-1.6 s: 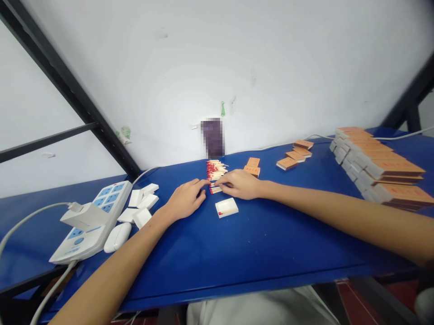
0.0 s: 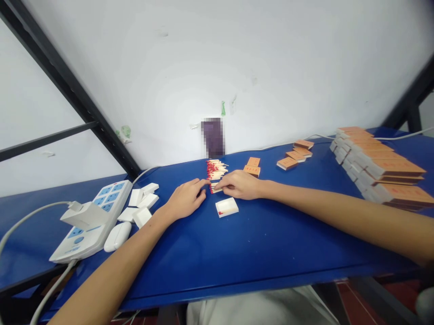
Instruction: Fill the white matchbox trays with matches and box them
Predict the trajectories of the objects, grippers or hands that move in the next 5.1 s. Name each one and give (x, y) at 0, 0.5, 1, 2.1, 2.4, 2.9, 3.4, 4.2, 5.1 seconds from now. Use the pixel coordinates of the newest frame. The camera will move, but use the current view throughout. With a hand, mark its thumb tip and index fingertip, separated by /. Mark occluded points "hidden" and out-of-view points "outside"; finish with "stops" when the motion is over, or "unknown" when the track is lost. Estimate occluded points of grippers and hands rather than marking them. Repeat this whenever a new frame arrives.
left hand: (205, 191)/(212, 185) (206, 191)/(212, 185) (205, 191)/(212, 185) (205, 191)/(212, 185) (206, 191)/(211, 185) (205, 191)/(211, 185) (214, 192)/(210, 189) stops
right hand: (224, 189)/(214, 191) (224, 189)/(214, 192) (225, 189)/(213, 193) (223, 189)/(214, 190) (223, 187)/(214, 186) (222, 187)/(214, 184) (220, 190)/(217, 190) (220, 189)/(224, 191) (220, 189)/(221, 188)

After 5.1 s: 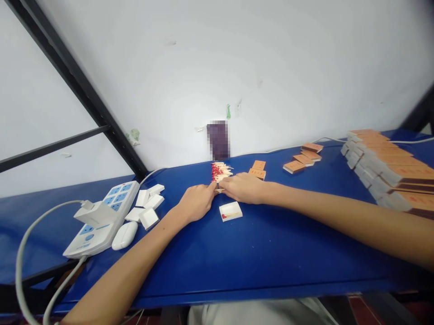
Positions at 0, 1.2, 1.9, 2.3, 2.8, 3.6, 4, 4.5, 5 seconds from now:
small bunch of red-tipped matches: (220, 190) (228, 207) (229, 209) (231, 214) stops
left hand: (218, 192)/(214, 192) (226, 208)/(223, 211) (226, 219)/(225, 211) (227, 222)/(226, 214) (217, 194)/(217, 183) (213, 193)/(215, 182) stops
right hand: (223, 192)/(225, 191) (233, 208)/(239, 212) (236, 209)/(240, 214) (236, 207)/(238, 213) (228, 182)/(221, 175) (227, 182)/(220, 175) (227, 184)/(220, 182) (226, 185)/(221, 188) (226, 186)/(219, 187)

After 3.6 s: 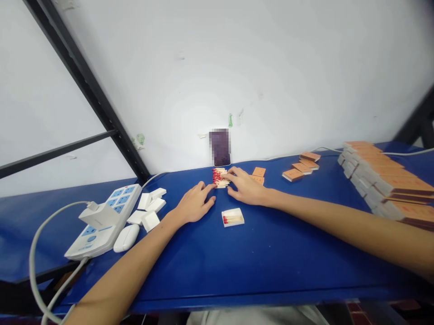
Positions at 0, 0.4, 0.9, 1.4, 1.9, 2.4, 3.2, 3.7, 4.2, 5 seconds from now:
right hand: (229, 187)/(222, 180) (229, 189)/(222, 187) (227, 191)/(223, 193) (227, 191)/(221, 192) (234, 185)/(230, 181) (232, 186)/(234, 185) (229, 189)/(223, 185) (232, 186)/(230, 185) (231, 186)/(229, 186) (230, 188)/(224, 187)

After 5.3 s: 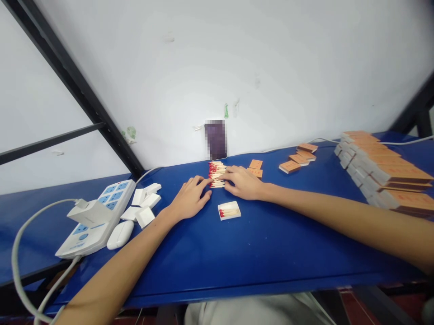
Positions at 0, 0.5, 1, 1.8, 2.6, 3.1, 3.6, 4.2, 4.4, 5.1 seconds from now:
left hand: (211, 192)/(214, 181) (211, 192)/(215, 179) (211, 192)/(215, 180) (211, 191)/(214, 181) (209, 189)/(208, 183) (206, 185)/(206, 187) (213, 192)/(213, 193) stops
right hand: (225, 183)/(218, 180) (224, 184)/(216, 181) (224, 185)/(215, 182) (225, 183)/(220, 183) (228, 181)/(228, 183) (227, 182)/(227, 184) (227, 183)/(229, 185) (225, 190)/(220, 190) (225, 191)/(219, 191) (226, 191)/(225, 193)

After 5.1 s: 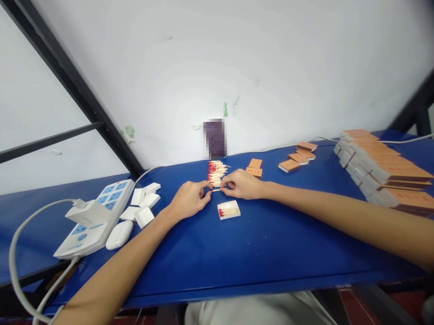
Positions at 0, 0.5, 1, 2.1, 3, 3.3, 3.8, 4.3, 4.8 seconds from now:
right hand: (226, 191)/(224, 193) (226, 187)/(223, 189) (227, 189)/(219, 190) (226, 187)/(219, 187) (225, 188)/(218, 190) (225, 188)/(217, 189) (225, 187)/(216, 186) (225, 188)/(218, 189) (225, 188)/(219, 191)

